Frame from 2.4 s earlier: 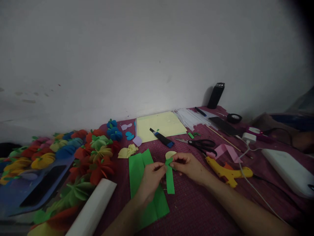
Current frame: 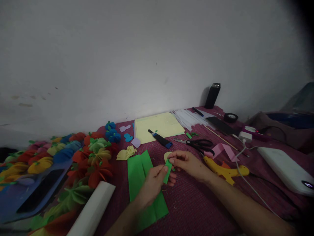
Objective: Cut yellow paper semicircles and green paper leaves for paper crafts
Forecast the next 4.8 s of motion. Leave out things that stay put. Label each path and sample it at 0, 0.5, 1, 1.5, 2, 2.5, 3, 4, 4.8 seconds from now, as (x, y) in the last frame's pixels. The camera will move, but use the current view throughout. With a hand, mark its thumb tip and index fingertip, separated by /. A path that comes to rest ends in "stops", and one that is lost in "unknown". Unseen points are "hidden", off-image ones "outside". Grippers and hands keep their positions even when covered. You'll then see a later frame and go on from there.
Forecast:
green paper strip: (167, 172) (169, 177) (165, 168) (168, 163) (168, 163) (170, 168) (163, 166) stops
left hand: (169, 165)/(175, 172) (170, 169)/(171, 177) (165, 162)/(166, 168) (166, 164)/(166, 170) (165, 164)/(165, 171) (168, 165)/(167, 169) (162, 160)/(161, 165) (163, 161)/(162, 164) (165, 163)/(164, 163)
right hand: (170, 160)/(169, 163) (169, 163)/(172, 168) (165, 170)/(173, 176) (168, 165)/(175, 172) (168, 165)/(174, 172) (169, 171)/(178, 174) (166, 171)/(169, 174) (167, 168)/(170, 171) (168, 167)/(174, 171)

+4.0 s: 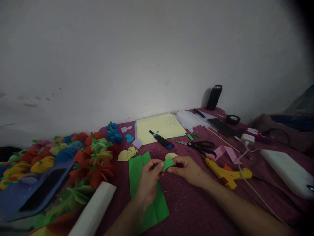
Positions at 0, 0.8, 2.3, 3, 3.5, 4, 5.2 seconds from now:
green paper strip: (168, 165) (167, 167) (170, 161) (157, 160) (154, 160) (158, 160) (168, 163)
small green paper leaf: hidden hidden (173, 169) (172, 169) (170, 167) (170, 165) (168, 161)
left hand: (164, 163)/(163, 165) (167, 165)/(165, 164) (168, 166)/(170, 171) (157, 158)/(158, 160) (155, 157)/(154, 158) (158, 158)/(160, 156) (168, 166)/(170, 159)
right hand: (168, 170)/(171, 172) (169, 168)/(175, 172) (172, 163)/(173, 167) (176, 152)/(175, 155) (174, 168)/(171, 167) (171, 164)/(170, 166) (170, 171)/(172, 164)

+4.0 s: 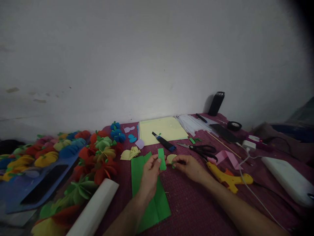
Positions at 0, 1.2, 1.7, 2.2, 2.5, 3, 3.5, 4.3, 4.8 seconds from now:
green paper strip: (161, 159) (171, 163) (172, 168) (167, 164) (167, 164) (168, 164) (168, 164) (173, 168) (171, 167)
left hand: (162, 158)/(163, 156) (171, 166)/(173, 159) (172, 166)/(170, 156) (168, 163)/(168, 156) (168, 163)/(167, 156) (168, 163)/(167, 156) (169, 162)/(168, 155) (173, 167)/(171, 156) (172, 165)/(170, 156)
right hand: (174, 165)/(172, 167) (172, 171)/(175, 164) (174, 163)/(174, 168) (176, 164)/(173, 164) (173, 169)/(167, 160) (173, 169)/(167, 160) (174, 163)/(171, 157) (174, 161)/(174, 168) (176, 161)/(175, 158)

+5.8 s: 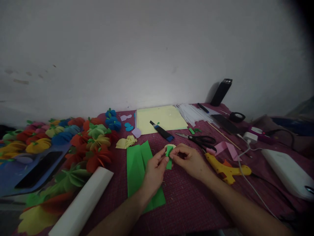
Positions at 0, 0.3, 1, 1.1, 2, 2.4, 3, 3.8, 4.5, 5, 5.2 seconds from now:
left hand: (169, 157)/(168, 147) (170, 157)/(168, 147) (169, 156)/(169, 146) (169, 155)/(168, 145) (171, 157)/(168, 146) (171, 157)/(167, 146) (171, 160)/(169, 148) (178, 164)/(172, 148) (174, 162)/(174, 161) (173, 159)/(175, 163) (169, 155)/(170, 159)
right hand: (172, 155)/(170, 157) (172, 155)/(171, 158) (173, 152)/(172, 152) (173, 152)/(173, 150) (173, 150)/(173, 159) (173, 158)/(172, 159) (173, 159)/(172, 159) (174, 157)/(171, 157) (174, 160)/(172, 160) (173, 157)/(172, 156) (174, 152)/(177, 152)

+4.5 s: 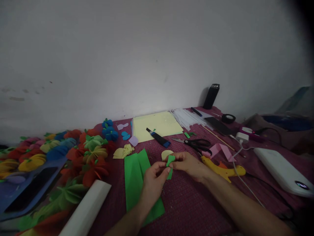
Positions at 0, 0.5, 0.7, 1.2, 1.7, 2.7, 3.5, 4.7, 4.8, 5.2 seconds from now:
green paper strip: (170, 167) (168, 167) (164, 164) (164, 163) (164, 164) (160, 160) (163, 160) (162, 164) (161, 165) (156, 160)
left hand: (170, 168)/(171, 167) (169, 166)/(171, 170) (165, 162)/(166, 166) (165, 163)/(165, 163) (163, 161)/(164, 167) (159, 159)/(161, 165) (164, 162)/(166, 162) (160, 159)/(161, 167) (160, 159)/(161, 167) (155, 158)/(157, 163)
right hand: (170, 167)/(168, 166) (169, 163)/(168, 163) (169, 158)/(172, 158) (166, 165)/(163, 160) (166, 165)/(163, 161) (167, 165)/(167, 168) (161, 168)/(163, 174) (160, 177)/(165, 182) (161, 177)/(164, 182) (163, 163)/(163, 164)

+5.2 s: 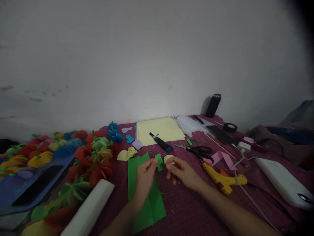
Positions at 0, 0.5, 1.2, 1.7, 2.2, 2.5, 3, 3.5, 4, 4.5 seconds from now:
green paper strip: (159, 163) (160, 167) (156, 171) (155, 170) (153, 168) (152, 170) (155, 172) (170, 182) stops
left hand: (159, 160)/(160, 166) (154, 157)/(156, 162) (148, 153)/(149, 157) (143, 151)/(144, 155) (142, 151)/(143, 154) (138, 150)/(139, 153) (142, 151)/(144, 155) (163, 165)/(166, 165) (165, 167)/(169, 165) (166, 168)/(169, 168)
right hand: (166, 166)/(165, 167) (165, 173)/(166, 165) (169, 181)/(165, 181) (167, 181)/(168, 182) (168, 185)/(165, 186) (171, 191)/(168, 194) (173, 193)/(169, 197) (169, 172)/(169, 171) (168, 167)/(170, 167) (168, 167)/(170, 168)

